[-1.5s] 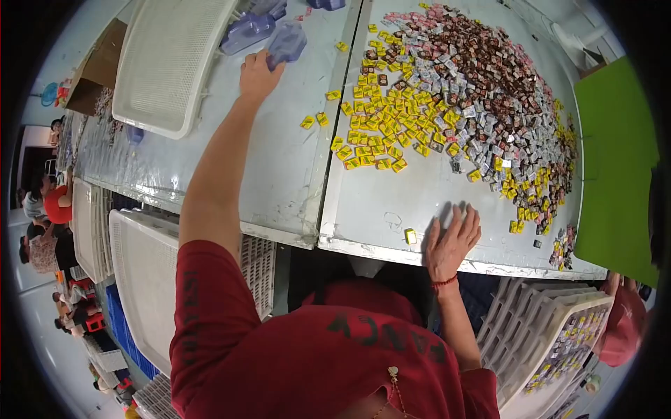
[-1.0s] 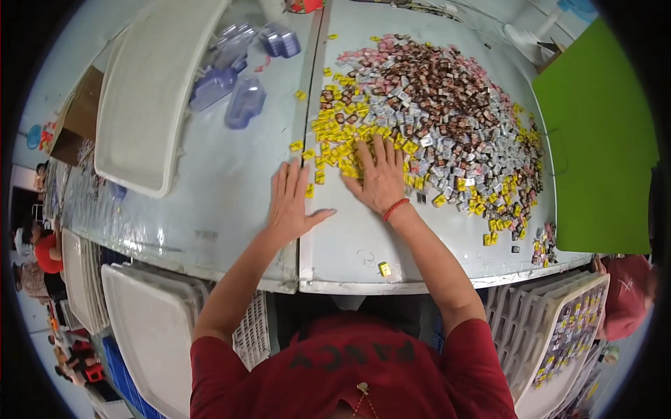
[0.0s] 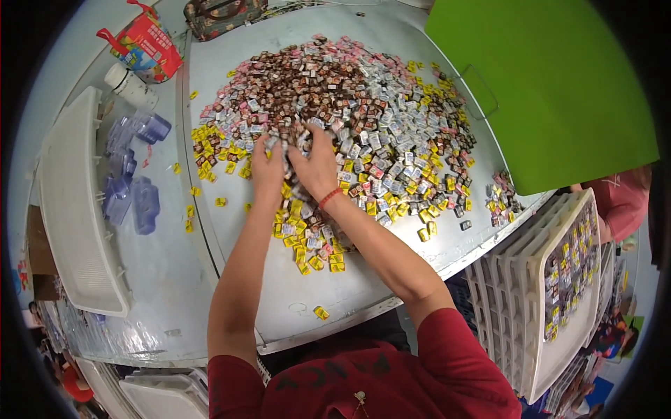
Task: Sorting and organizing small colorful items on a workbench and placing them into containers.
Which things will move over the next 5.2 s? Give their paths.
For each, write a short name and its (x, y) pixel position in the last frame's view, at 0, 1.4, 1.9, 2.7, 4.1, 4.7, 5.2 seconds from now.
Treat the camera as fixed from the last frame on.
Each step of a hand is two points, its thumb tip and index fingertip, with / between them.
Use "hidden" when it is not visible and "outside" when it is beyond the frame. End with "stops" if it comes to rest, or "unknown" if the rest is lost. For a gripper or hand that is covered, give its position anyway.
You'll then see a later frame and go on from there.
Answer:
pile of small colorful packets: (330, 131) (314, 126) (327, 123) (328, 144) (337, 139) (328, 137) (327, 137)
left hand: (279, 142)/(267, 135) (219, 135)/(203, 132) (309, 98)/(278, 91) (327, 247)/(296, 201) (267, 177)/(238, 165) (280, 122)/(269, 111) (295, 84)/(284, 73)
right hand: (291, 148)/(310, 124) (392, 121)/(409, 105) (357, 110)/(388, 96) (338, 260)/(352, 217) (394, 129)/(400, 126) (360, 116)/(367, 103) (303, 90)/(316, 68)

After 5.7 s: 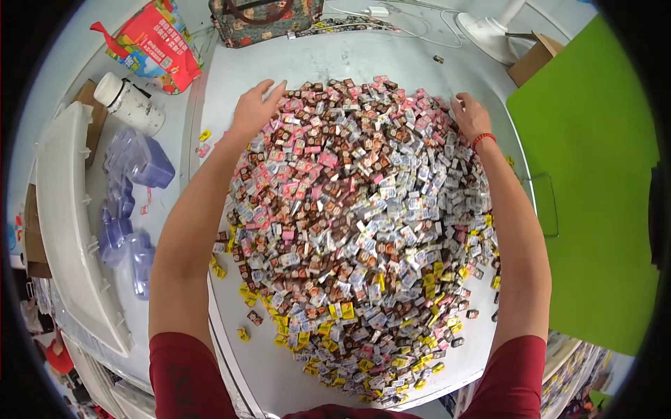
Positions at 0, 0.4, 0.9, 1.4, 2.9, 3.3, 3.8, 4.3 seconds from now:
stack of bluish car-shaped plastic trays: (142, 264) (142, 264) (142, 264) (142, 264) (178, 315) (193, 368) (192, 366) (175, 306)
pile of small colorful packets: (356, 225) (361, 225) (340, 222) (340, 233) (351, 269) (344, 282) (352, 288) (352, 288)
left hand: (283, 84)/(272, 82) (365, 78)/(354, 86) (380, 205)/(377, 214) (283, 133)/(273, 114) (196, 315)/(169, 291) (214, 363)/(193, 352) (216, 365)/(204, 356) (182, 302)/(177, 297)
right hand: (451, 97)/(457, 95) (396, 88)/(403, 90) (396, 227)/(371, 197) (307, 110)/(319, 106) (298, 320)/(283, 298) (285, 330)/(274, 310) (274, 373)/(254, 365) (271, 390)/(260, 382)

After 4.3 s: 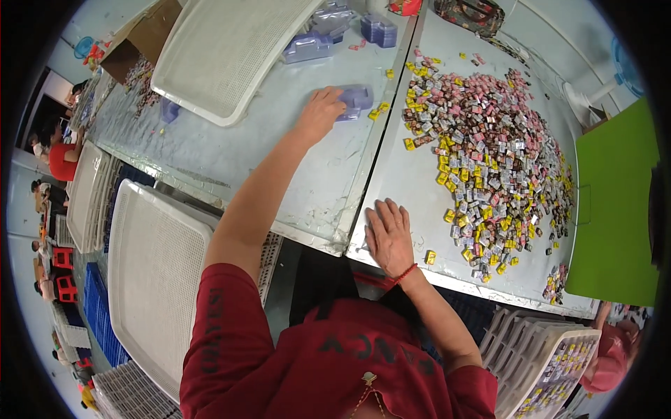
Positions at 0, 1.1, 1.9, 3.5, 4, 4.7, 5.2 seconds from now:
clear car-shaped plastic tray: hidden (414, 231) (430, 235) stops
small brown packet: hidden hidden hidden (439, 191) (432, 203) (451, 217) (449, 214)
small brown packet: hidden hidden hidden (460, 201) (457, 209) (456, 219) (456, 216)
left hand: (341, 112)/(339, 108) (384, 241)/(387, 231) (457, 170)/(457, 142) (415, 189)/(420, 180) (426, 207)/(432, 198) (446, 226)/(451, 211) (447, 224)/(452, 215)
right hand: (369, 228)/(371, 209) (458, 195)/(470, 175) (494, 186)/(507, 174) (475, 204)/(476, 191) (457, 214)/(462, 201) (459, 225)/(467, 205) (465, 204)/(469, 194)

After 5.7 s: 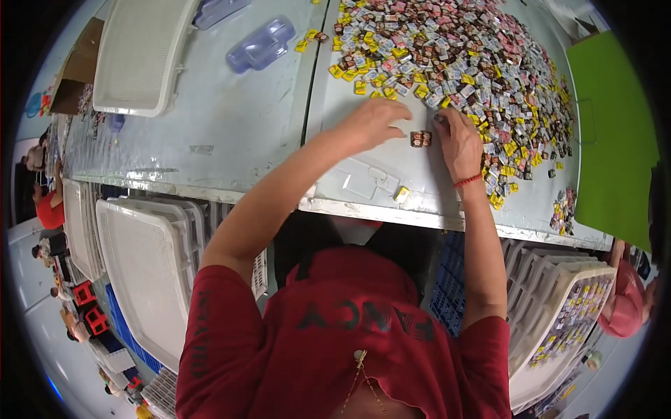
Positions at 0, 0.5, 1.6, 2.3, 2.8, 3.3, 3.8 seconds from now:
clear car-shaped plastic tray: (365, 179) (365, 179) (350, 185) (376, 169) stops
small brown packet: (416, 138) hidden (352, 173) (346, 154) stops
small brown packet: (426, 138) hidden (359, 172) (358, 155) stops
small silver-white packet: (439, 118) (442, 153) (363, 168) (369, 156) stops
small yellow packet: hidden hidden hidden (375, 100) (366, 115) (375, 146) (375, 151)
small yellow packet: hidden hidden (391, 113) (390, 112) (404, 142) (396, 149) (385, 152)
left hand: (401, 139)/(405, 121) (419, 154)/(430, 137) (351, 177)/(356, 167) (368, 122)/(370, 111) (372, 126)/(370, 117) (375, 163)/(379, 151) (368, 168)/(374, 155)
right hand: (440, 123)/(443, 115) (442, 156)/(447, 148) (370, 182)/(368, 170) (395, 126)/(394, 113) (408, 151)/(413, 140) (395, 159)/(398, 155) (384, 169)/(388, 160)

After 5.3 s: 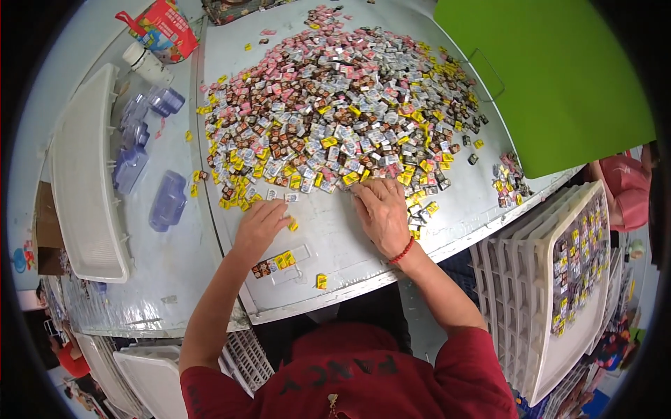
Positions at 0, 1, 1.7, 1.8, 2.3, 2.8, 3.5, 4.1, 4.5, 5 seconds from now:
small black packet: hidden hidden (309, 247) (301, 249) (296, 256) stops
small yellow packet: hidden hidden hidden hidden hidden hidden hidden (222, 219) (272, 281) (260, 293)
left hand: (283, 221)/(285, 205) (265, 223)/(264, 211) (303, 255)/(297, 248) (301, 254)/(295, 247) (301, 256)/(299, 249) (309, 254)/(305, 246) (207, 223)/(204, 217) (222, 226)/(217, 219) (276, 284)/(269, 276) (264, 296)/(258, 288)
right hand: (360, 198)/(355, 188) (446, 122)/(444, 117) (322, 243)/(320, 229) (312, 247)/(313, 236) (309, 249)/(308, 242) (317, 249)/(313, 240) (336, 254)/(331, 237) (341, 257)/(338, 245) (333, 279)/(328, 265) (330, 283)/(327, 275)

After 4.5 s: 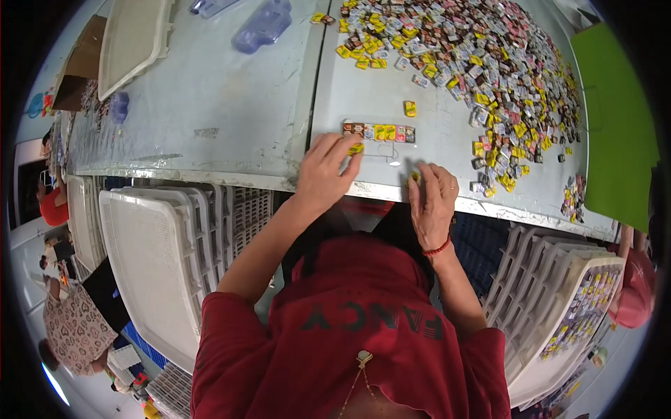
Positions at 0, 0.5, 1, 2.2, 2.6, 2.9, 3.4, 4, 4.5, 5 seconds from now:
clear car-shaped plastic tray: (379, 140) (379, 140) (379, 140) (379, 140) (379, 140) (379, 140) (379, 140) (379, 140) (379, 140) (374, 128)
small brown packet: (348, 129) (348, 129) (348, 129) (348, 129) (348, 129) (348, 129) (348, 129) hidden hidden (341, 115)
small brown packet: (359, 130) (359, 130) (359, 130) (359, 130) (359, 130) (359, 130) (359, 130) hidden hidden (352, 116)
small yellow packet: (381, 132) (381, 132) (381, 132) (381, 132) (381, 132) (381, 132) (381, 132) (381, 132) (381, 132) (374, 118)
small yellow packet: (391, 132) (391, 132) (391, 132) (391, 132) (391, 132) (391, 132) (391, 132) (391, 132) (391, 132) (384, 120)
small pink packet: (401, 133) (401, 133) (401, 133) (401, 133) (401, 133) (401, 133) (401, 133) (401, 133) (401, 133) (394, 120)
small black packet: (410, 134) (410, 134) (410, 134) (410, 134) (410, 134) (410, 134) (410, 134) (410, 134) (410, 134) (402, 121)
small yellow packet: (355, 150) (329, 160) (399, 192) (357, 133) (362, 134) (361, 134) (359, 141) hidden hidden hidden
small silver-white packet: hidden hidden (473, 187) (381, 140) (372, 130) (371, 133) (370, 142) hidden hidden hidden
small brown packet: hidden hidden hidden hidden hidden hidden (353, 45) (383, 137) stops
small yellow packet: (415, 177) (406, 175) (415, 160) hidden hidden hidden hidden hidden hidden hidden
left hand: (356, 155)/(358, 142) (329, 165)/(332, 151) (397, 202)/(401, 192) (357, 145)/(356, 129) (359, 145)/(359, 130) (358, 148)/(358, 137) (358, 50)/(353, 39) (379, 139)/(380, 125) (375, 149)/(378, 138) (372, 176)/(378, 132)
right hand: (415, 181)/(422, 163) (408, 184)/(415, 172) (467, 192)/(479, 184) (383, 147)/(385, 134) (374, 143)/(375, 133) (374, 149)/(374, 135) (400, 133)/(399, 122) (412, 133)/(412, 122) (395, 150)/(390, 132) (393, 158)/(396, 129)

